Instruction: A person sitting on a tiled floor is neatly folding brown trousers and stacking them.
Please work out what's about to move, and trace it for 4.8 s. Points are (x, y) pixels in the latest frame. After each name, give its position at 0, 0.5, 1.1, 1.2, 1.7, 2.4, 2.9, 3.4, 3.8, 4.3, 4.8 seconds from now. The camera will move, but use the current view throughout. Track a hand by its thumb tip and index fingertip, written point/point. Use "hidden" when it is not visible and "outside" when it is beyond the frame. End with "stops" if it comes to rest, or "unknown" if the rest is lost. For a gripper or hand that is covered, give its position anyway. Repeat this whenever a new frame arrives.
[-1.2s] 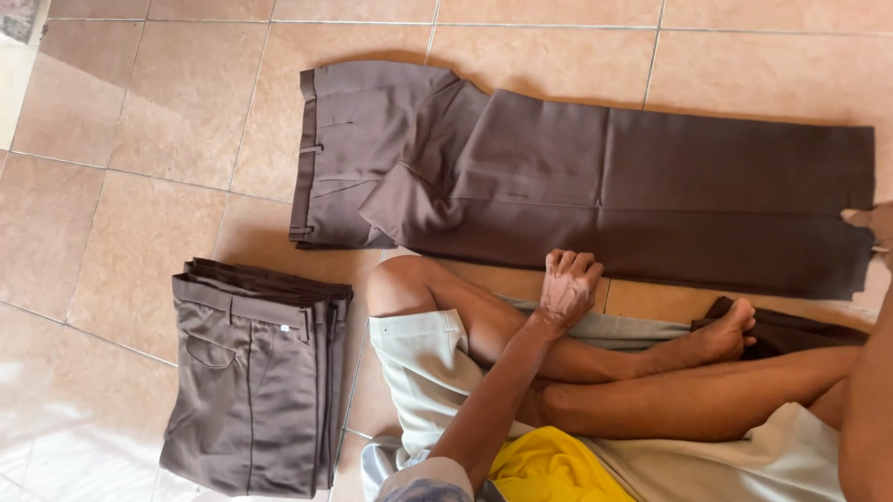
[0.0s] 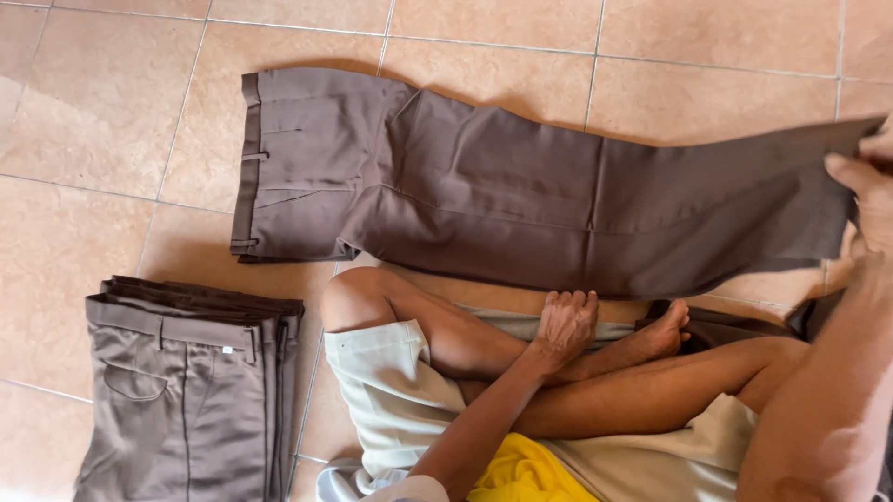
brown trousers: (537, 195) (450, 177) (515, 184) (522, 185) (514, 189) (525, 202) (528, 199) (541, 201) (548, 204) (560, 187) (560, 187)
left hand: (591, 306)/(590, 292) (618, 296)/(588, 313) (563, 270)/(562, 259) (540, 234)/(524, 226) (524, 234)/(517, 235) (525, 236)/(500, 220) (505, 223)/(469, 191) (549, 227)/(539, 229) (560, 233)/(549, 232) (535, 260)/(527, 221) (533, 256)/(523, 217)
right hand: (835, 163)/(857, 148) (602, 177)/(610, 174) (702, 218)/(720, 223) (716, 212)/(720, 227) (703, 217)/(708, 233) (714, 235)/(729, 248) (724, 241)/(731, 256) (730, 231)/(740, 240) (747, 218)/(761, 223) (597, 236)/(623, 202) (637, 214)/(645, 197)

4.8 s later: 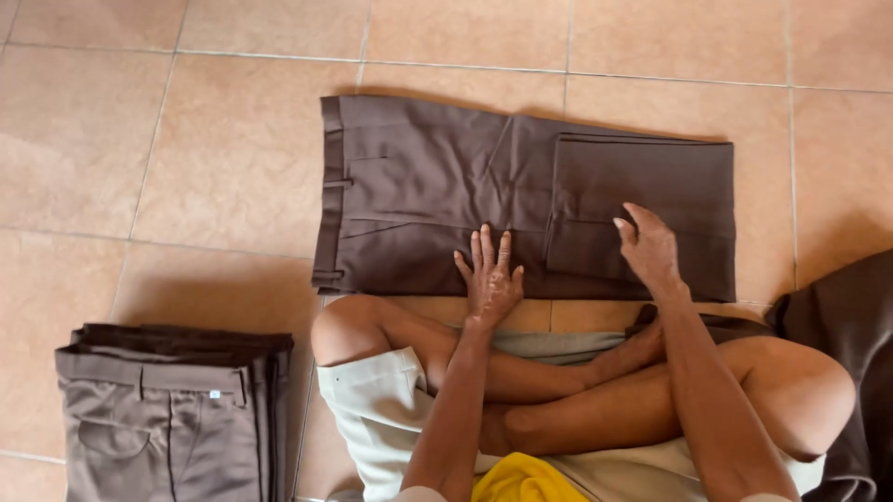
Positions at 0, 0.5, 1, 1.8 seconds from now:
left hand: (521, 270)/(508, 233) (525, 269)/(513, 230) (542, 272)/(524, 232) (418, 238)/(400, 220)
right hand: (617, 224)/(623, 206) (549, 242)/(562, 205) (567, 246)/(576, 211) (593, 236)/(604, 207)

